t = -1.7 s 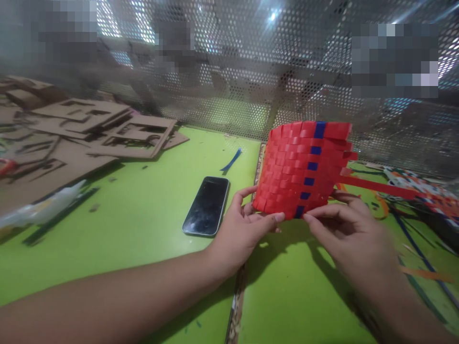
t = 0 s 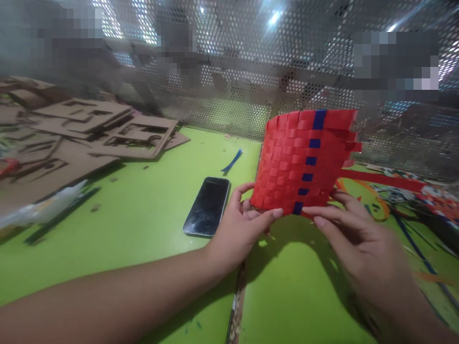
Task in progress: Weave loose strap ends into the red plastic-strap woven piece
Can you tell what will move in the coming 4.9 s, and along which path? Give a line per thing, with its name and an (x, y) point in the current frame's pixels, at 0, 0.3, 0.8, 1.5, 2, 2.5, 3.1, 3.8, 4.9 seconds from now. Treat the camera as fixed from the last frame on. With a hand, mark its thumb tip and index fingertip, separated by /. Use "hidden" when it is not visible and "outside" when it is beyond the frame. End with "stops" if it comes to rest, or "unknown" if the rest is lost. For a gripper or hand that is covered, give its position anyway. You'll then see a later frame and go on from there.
red woven strap piece with blue stripe: (301, 162) (298, 161) (298, 165) (295, 166) (297, 169) (300, 170) (303, 171) (296, 181) (305, 186)
left hand: (285, 209)/(258, 187) (284, 208)/(256, 185) (285, 208)/(257, 186) (286, 211)/(257, 190) (286, 213)/(258, 190) (287, 211)/(258, 189) (288, 213)/(260, 190) (285, 210)/(258, 187) (290, 227)/(260, 189)
right hand: (315, 218)/(303, 214) (319, 219)/(303, 209) (318, 214)/(308, 208) (322, 221)/(302, 214) (314, 219)/(305, 215) (314, 221)/(309, 216) (306, 217)/(311, 216) (299, 213)/(311, 195) (292, 222)/(307, 204)

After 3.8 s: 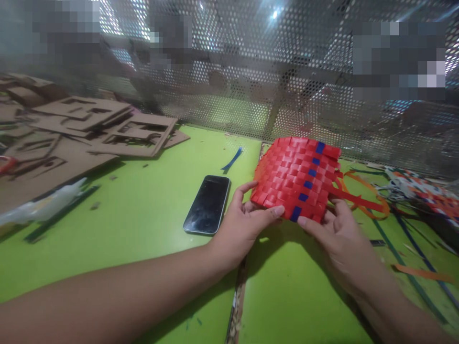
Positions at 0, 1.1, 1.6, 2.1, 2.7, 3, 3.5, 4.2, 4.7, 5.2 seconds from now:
red woven strap piece with blue stripe: (296, 179) (305, 184) (302, 181) (294, 177) (296, 175) (301, 176) (303, 176) (302, 176) (304, 178) (295, 193)
left hand: (285, 208)/(258, 186) (290, 225)/(260, 187) (288, 218)/(258, 184) (282, 209)/(255, 183) (282, 209)/(256, 183) (284, 211)/(257, 184) (283, 208)/(261, 184) (285, 210)/(261, 184) (291, 214)/(263, 185) (277, 202)/(258, 179)
right hand: (299, 211)/(311, 193) (293, 220)/(307, 202) (300, 219)/(306, 201) (322, 227)/(320, 218) (295, 219)/(287, 238) (296, 219)/(294, 241) (299, 217)/(305, 244) (294, 216)/(292, 236) (294, 218)/(300, 238) (286, 251)/(308, 270)

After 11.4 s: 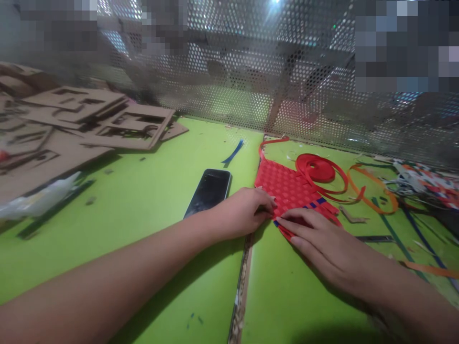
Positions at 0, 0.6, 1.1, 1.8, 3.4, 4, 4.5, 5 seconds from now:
left hand: (269, 215)/(275, 219) (268, 215)/(277, 218) (268, 216)/(276, 218) (273, 220)/(276, 224) (276, 247)/(275, 248) (275, 279)/(280, 273) (278, 277)/(281, 273) (275, 267)/(280, 259)
right hand: (291, 241)/(276, 224) (292, 238)/(279, 228) (292, 236)/(284, 235) (297, 244)/(284, 240) (306, 257)/(289, 253) (295, 248)/(293, 256) (294, 247)/(294, 250) (298, 245)/(295, 251)

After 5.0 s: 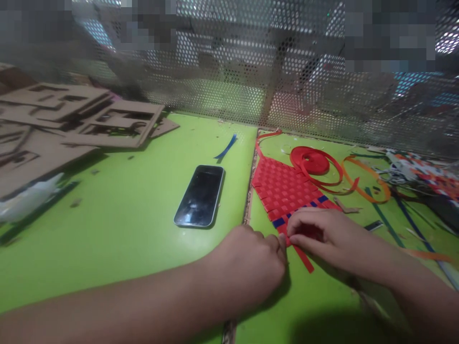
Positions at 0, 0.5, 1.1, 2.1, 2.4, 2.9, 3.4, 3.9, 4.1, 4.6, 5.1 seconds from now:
left hand: (270, 261)/(275, 253) (277, 265)/(275, 266) (280, 250)/(286, 245) (282, 256)/(283, 249) (280, 262)/(280, 254) (275, 262)/(279, 253) (284, 251)/(286, 242) (284, 247)/(286, 238) (283, 245)/(285, 240) (283, 243)/(283, 240) (279, 237)/(279, 240)
right hand: (292, 238)/(290, 244) (302, 236)/(293, 243) (319, 263)/(303, 254) (299, 241)/(298, 247) (295, 231)/(288, 231) (311, 251)/(292, 249) (313, 251)/(290, 244) (306, 245)/(295, 243) (305, 243)/(298, 241) (307, 242)/(289, 239) (308, 246)/(285, 235)

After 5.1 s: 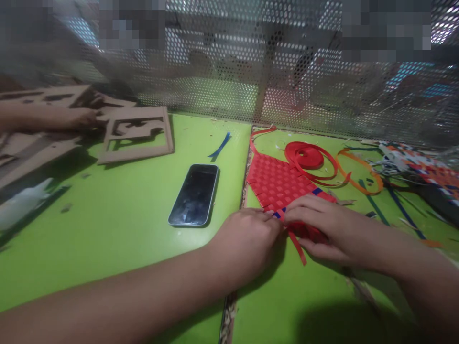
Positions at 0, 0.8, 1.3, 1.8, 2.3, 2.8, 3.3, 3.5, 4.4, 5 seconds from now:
left hand: (275, 232)/(275, 235) (283, 261)/(287, 237) (282, 260)/(284, 230) (279, 257)/(282, 229) (282, 255)/(283, 229) (283, 256)/(284, 228) (279, 255)/(283, 229) (281, 253)/(283, 228) (282, 259)/(281, 248) (293, 257)/(286, 237)
right hand: (303, 239)/(281, 230) (290, 228)/(283, 221) (290, 234)/(280, 236) (291, 235)/(281, 237) (289, 231)/(281, 236) (286, 226)/(283, 228) (290, 233)/(282, 240) (283, 232)/(287, 234) (284, 231)/(286, 233) (284, 231)/(287, 228)

